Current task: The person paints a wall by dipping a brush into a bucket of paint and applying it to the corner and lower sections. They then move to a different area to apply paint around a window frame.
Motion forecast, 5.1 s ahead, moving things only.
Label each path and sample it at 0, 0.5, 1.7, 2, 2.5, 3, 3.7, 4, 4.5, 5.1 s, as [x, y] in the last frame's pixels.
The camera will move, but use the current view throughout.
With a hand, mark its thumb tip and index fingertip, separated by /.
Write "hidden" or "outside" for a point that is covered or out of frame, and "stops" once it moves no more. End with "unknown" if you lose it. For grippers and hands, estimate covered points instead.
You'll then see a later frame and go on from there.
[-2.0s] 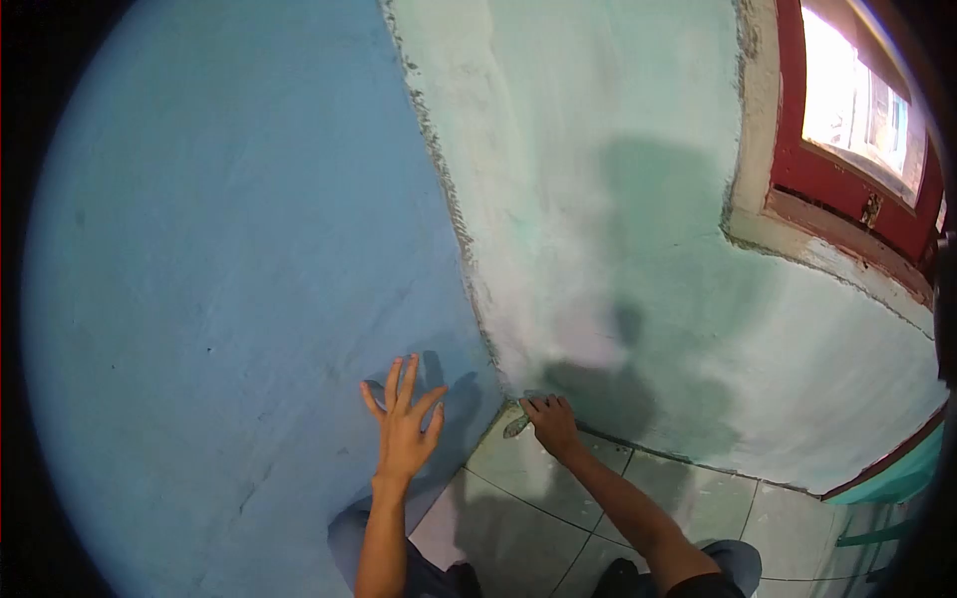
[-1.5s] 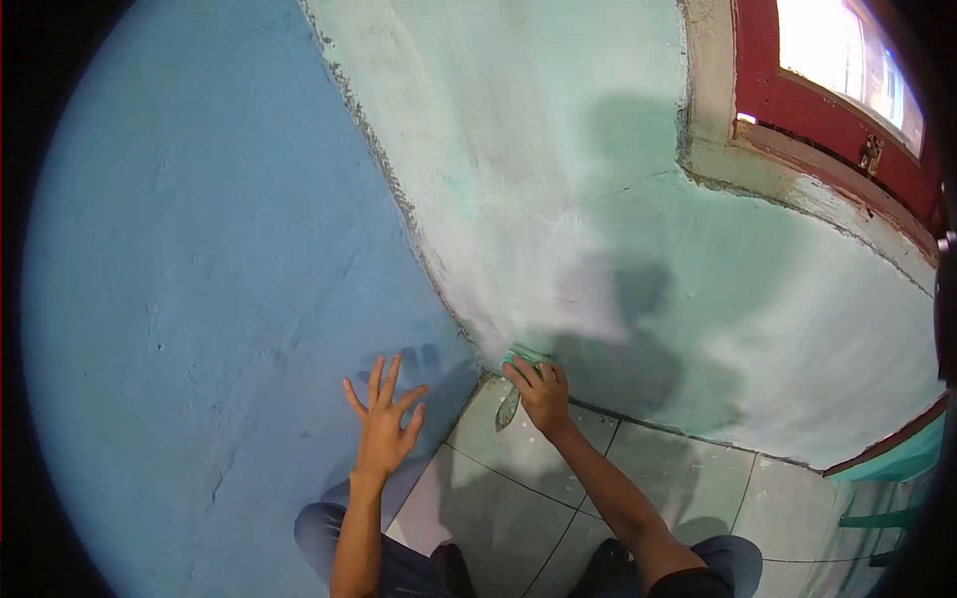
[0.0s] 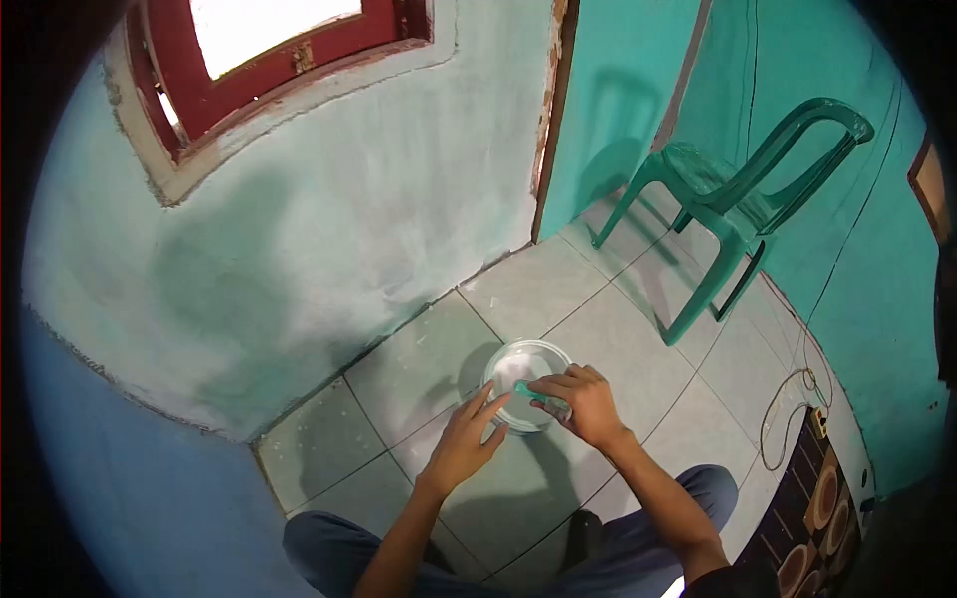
left hand: [507, 427]/[507, 394] [511, 423]/[511, 395] [501, 414]/[500, 397] [502, 414]/[501, 398] [501, 412]/[502, 398] [503, 412]/[502, 398] [503, 413]/[502, 399] [503, 412]/[502, 398] [503, 412]/[502, 398] [508, 406]/[508, 382]

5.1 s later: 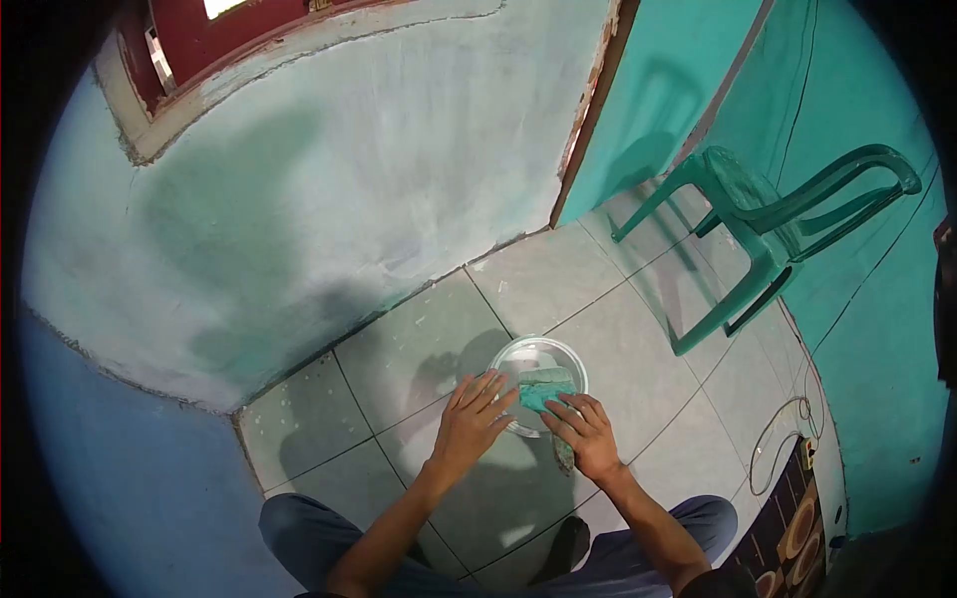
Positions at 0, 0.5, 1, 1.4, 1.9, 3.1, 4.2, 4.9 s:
paintbrush with turquoise head: [549, 407] [540, 408] [550, 412] [562, 428] [559, 412] [271, 410] [263, 405] [257, 388]
left hand: [511, 414]/[514, 389] [504, 426]/[502, 402] [513, 418]/[516, 394] [524, 422]/[530, 413] [513, 414]/[518, 391] [255, 457]/[233, 435] [233, 455]/[217, 441] [227, 453]/[212, 438]
right hand: [559, 430]/[544, 409] [556, 425]/[542, 401] [562, 436]/[544, 416] [566, 436]/[552, 411] [567, 427]/[554, 403] [285, 415]/[260, 404] [275, 405]/[253, 399] [268, 390]/[247, 382]

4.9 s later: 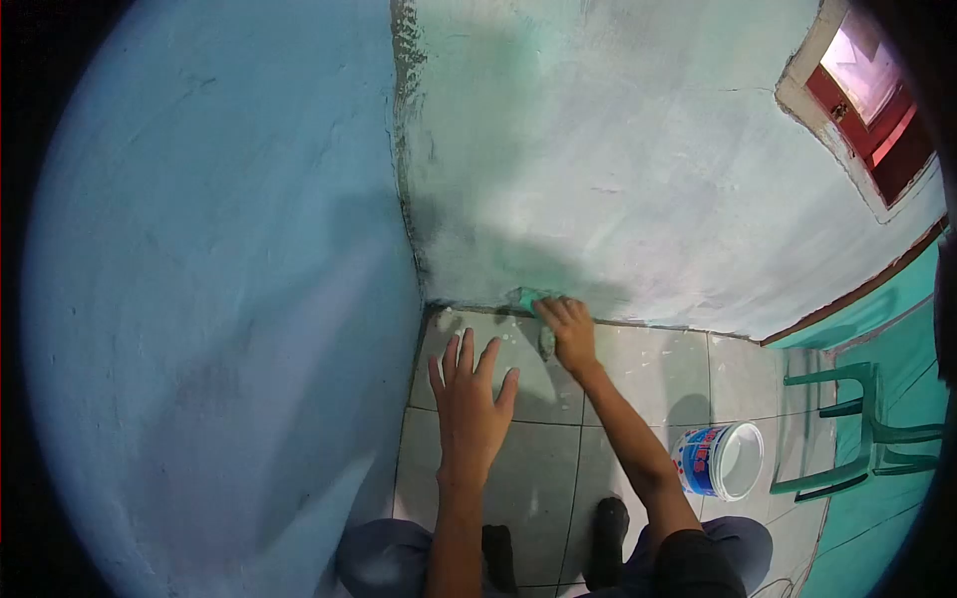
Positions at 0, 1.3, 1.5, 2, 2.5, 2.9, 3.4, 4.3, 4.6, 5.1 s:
paintbrush with turquoise head: [540, 312] [515, 322] [500, 328] [521, 315] [524, 309] [542, 282] [521, 322] [540, 321] [579, 306] [583, 298]
left hand: [514, 368]/[493, 337] [508, 372]/[484, 341] [512, 369]/[489, 338] [511, 371]/[488, 339] [511, 370]/[489, 338] [510, 370]/[487, 339] [516, 370]/[491, 337] [523, 377]/[499, 343] [537, 391]/[522, 356] [551, 397]/[536, 360]
right hand: [548, 323]/[536, 300] [524, 333]/[509, 311] [511, 336]/[492, 318] [530, 325]/[517, 303] [537, 318]/[521, 295] [545, 291]/[529, 275] [530, 334]/[512, 314] [553, 335]/[533, 314] [583, 323]/[576, 294] [586, 307]/[577, 281]

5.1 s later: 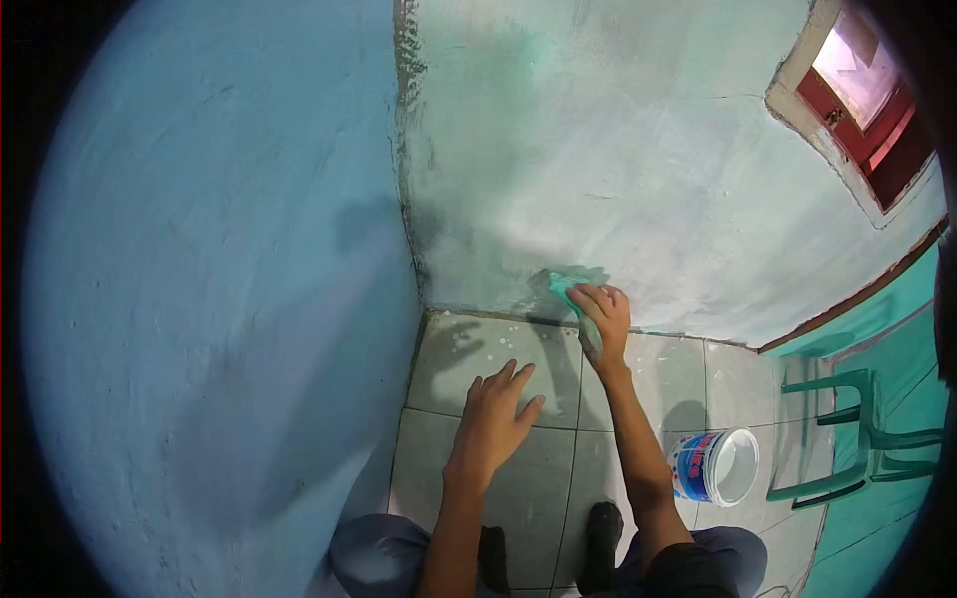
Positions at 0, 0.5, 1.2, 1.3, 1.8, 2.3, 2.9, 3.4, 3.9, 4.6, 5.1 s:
paintbrush with turquoise head: [576, 302] [567, 315] [626, 342] [644, 333] [621, 339] [619, 345] [654, 330] [745, 417] [751, 473] [728, 478] [729, 476]
left hand: [542, 397]/[528, 362] [543, 399]/[530, 363] [584, 419]/[579, 388] [602, 426]/[599, 401] [619, 394]/[624, 361] [634, 399]/[645, 362] [665, 421]/[680, 405] [684, 445]/[697, 426] [699, 495]/[713, 473] [690, 498]/[715, 473] unknown
right hand: [579, 311]/[570, 285] [570, 329]/[567, 304] [635, 352]/[622, 333] [649, 345]/[636, 324] [632, 346]/[622, 324] [626, 350]/[616, 328] [654, 345]/[653, 320] [750, 431]/[748, 402] [745, 486]/[757, 466] [726, 489]/[735, 468] [729, 489]/[736, 470]

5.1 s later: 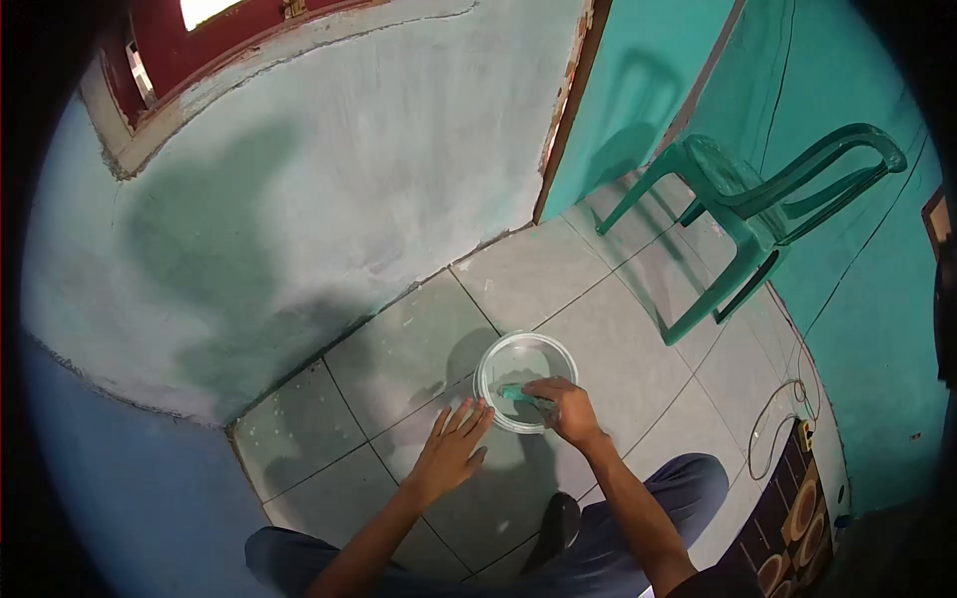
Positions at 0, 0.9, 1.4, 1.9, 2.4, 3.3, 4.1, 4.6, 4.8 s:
paintbrush with turquoise head: [525, 396] [526, 408] [526, 400] [529, 393] [530, 393] [525, 391] [519, 395] [480, 403] [369, 437]
right hand: [540, 407]/[526, 386] [541, 422]/[524, 398] [537, 418]/[521, 398] [535, 418]/[522, 395] [537, 415]/[521, 391] [535, 413]/[521, 387] [530, 419]/[514, 395] [493, 428]/[469, 411] [407, 462]/[369, 456]

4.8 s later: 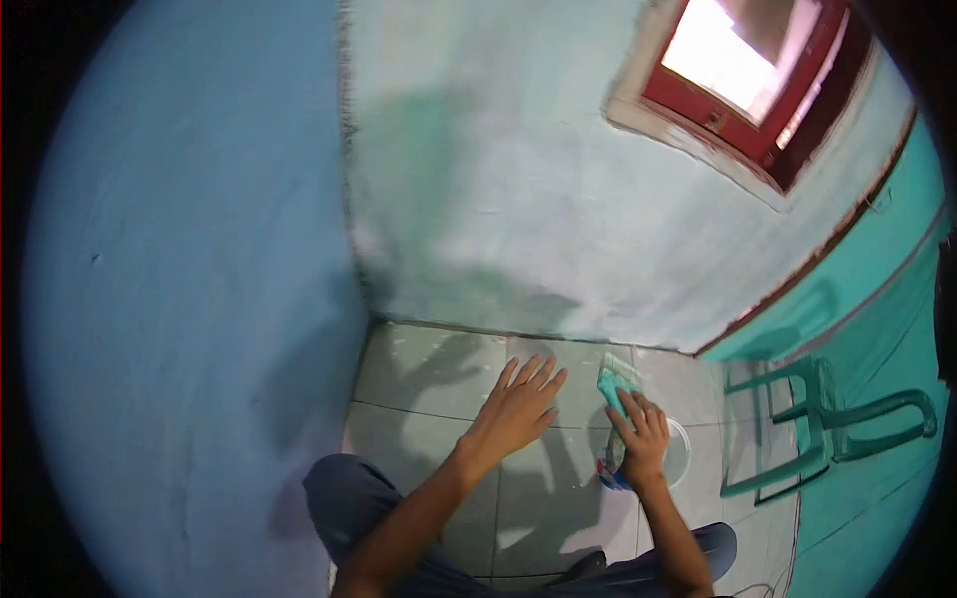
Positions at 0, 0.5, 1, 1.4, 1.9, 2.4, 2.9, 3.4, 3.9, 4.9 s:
paintbrush with turquoise head: [615, 396] [472, 310] [380, 309] [368, 256] [378, 295] [373, 299] [374, 288] [386, 272] [396, 313] [399, 320]
left hand: [554, 407]/[562, 369] [461, 373]/[445, 324] [379, 383]/[355, 344] [372, 408]/[351, 373] [366, 409]/[342, 373] [366, 411]/[344, 376] [368, 412]/[346, 376] [372, 410]/[354, 373] [390, 400]/[376, 362] [386, 396]/[370, 355]
right hand: [621, 427]/[607, 407] [493, 329]/[462, 314] [402, 327]/[375, 311] [394, 273]/[363, 253] [390, 303]/[363, 294] [392, 310]/[366, 293] [381, 299]/[360, 290] [404, 282]/[377, 268] [411, 326]/[384, 310] [409, 331]/[382, 321]

